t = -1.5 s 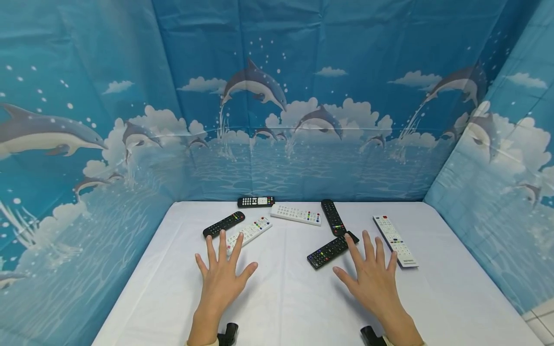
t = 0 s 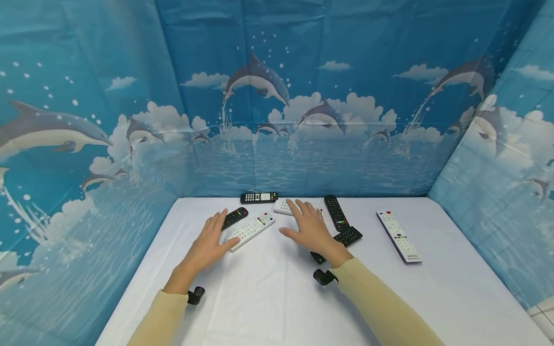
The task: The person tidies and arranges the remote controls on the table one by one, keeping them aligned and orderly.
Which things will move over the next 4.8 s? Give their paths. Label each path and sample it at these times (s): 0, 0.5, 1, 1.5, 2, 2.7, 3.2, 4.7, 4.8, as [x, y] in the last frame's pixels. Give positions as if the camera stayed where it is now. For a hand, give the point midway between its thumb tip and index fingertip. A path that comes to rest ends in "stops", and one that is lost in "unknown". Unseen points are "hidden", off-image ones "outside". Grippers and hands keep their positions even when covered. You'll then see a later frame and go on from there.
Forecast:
white remote with colored buttons: [252, 230] [252, 230] [250, 232] [248, 234] [250, 243] [249, 244] [245, 251] [230, 262] [227, 264]
left hand: [241, 224] [243, 231] [245, 242] [243, 244] [247, 256] [250, 244] [247, 253] [235, 264] [232, 265]
right hand: [292, 214] [279, 220] [276, 229] [274, 231] [271, 233] [263, 243] [257, 249] [244, 264] [240, 266]

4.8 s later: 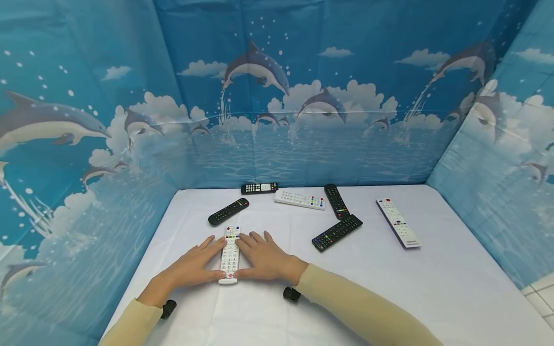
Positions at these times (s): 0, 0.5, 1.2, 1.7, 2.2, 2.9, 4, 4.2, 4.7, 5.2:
white remote with colored buttons: [230, 255] [216, 261] [203, 266] stops
rounded black remote: [229, 211] [229, 211] [229, 211] [229, 211] [229, 211] [236, 214] [243, 221] [243, 223] [244, 229] [242, 238]
left hand: [235, 256] [220, 262] [206, 268] [208, 254] [224, 222] [238, 222] [245, 223] [248, 224] [250, 229] [248, 238]
right hand: [243, 256] [227, 263] [213, 269] [214, 263] [241, 244] [260, 237] unknown

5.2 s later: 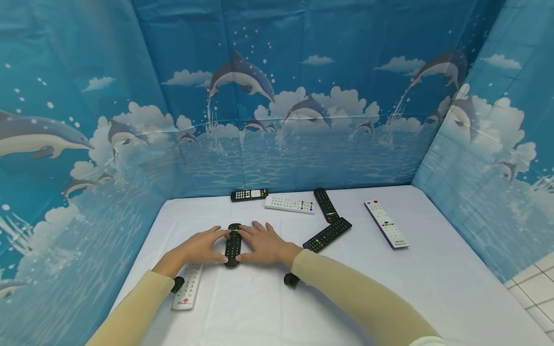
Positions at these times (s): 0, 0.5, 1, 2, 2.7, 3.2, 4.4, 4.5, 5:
rounded black remote: [233, 245] [225, 255] [219, 265] [216, 275] [218, 271] stops
black remote with white buttons: [249, 194] [249, 194] [249, 194] [249, 194] [249, 194] [249, 194] [249, 219] [250, 221] [259, 228]
left hand: [239, 245] [230, 255] [224, 266] [221, 278] [225, 276] stops
right hand: [245, 242] [237, 253] [231, 263] [227, 273] [260, 211] [264, 200] [272, 230] [274, 233] [285, 244]

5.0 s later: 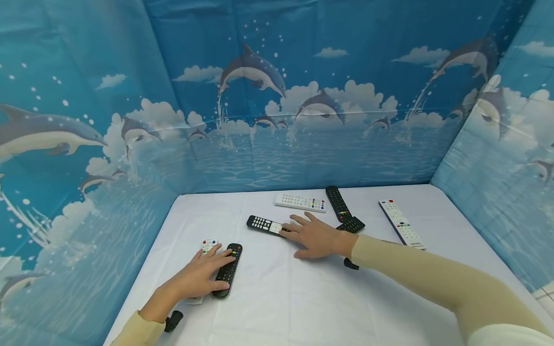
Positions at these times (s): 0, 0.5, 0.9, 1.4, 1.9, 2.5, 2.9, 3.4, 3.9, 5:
black remote with white buttons: [268, 227] [272, 234] [271, 238] [270, 239] [272, 245] [269, 252] [264, 256] [254, 265] [249, 272] [246, 275]
right hand: [295, 244] [302, 251] [304, 244] [294, 237] [289, 239] [280, 247] [275, 252] [265, 260] [259, 268] [269, 245]

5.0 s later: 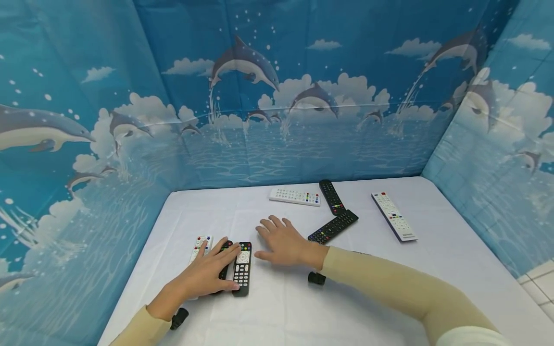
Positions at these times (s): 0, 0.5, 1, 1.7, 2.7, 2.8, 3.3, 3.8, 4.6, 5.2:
white remote with gray buttons: [294, 197] [294, 197] [292, 199] [285, 212] [283, 215] [282, 216] [284, 217] [283, 225] [278, 240] [274, 247]
right hand: [265, 240] [302, 205] [304, 207] [302, 215] [303, 216] [303, 216] [304, 216] [298, 218] [292, 228] [287, 236]

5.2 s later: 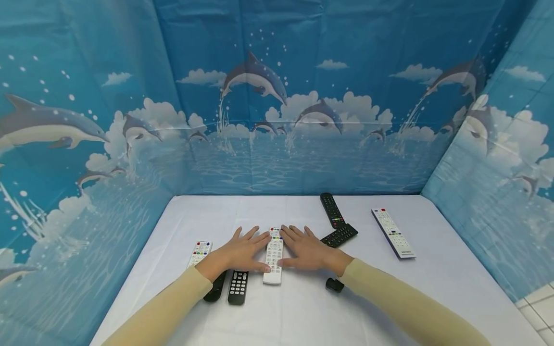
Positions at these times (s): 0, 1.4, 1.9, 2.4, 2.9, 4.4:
white remote with gray buttons: [274, 256] hidden [261, 271] stops
wide rectangular black remote: [334, 240] [334, 240] [334, 240] [334, 240] [334, 240] [316, 251]

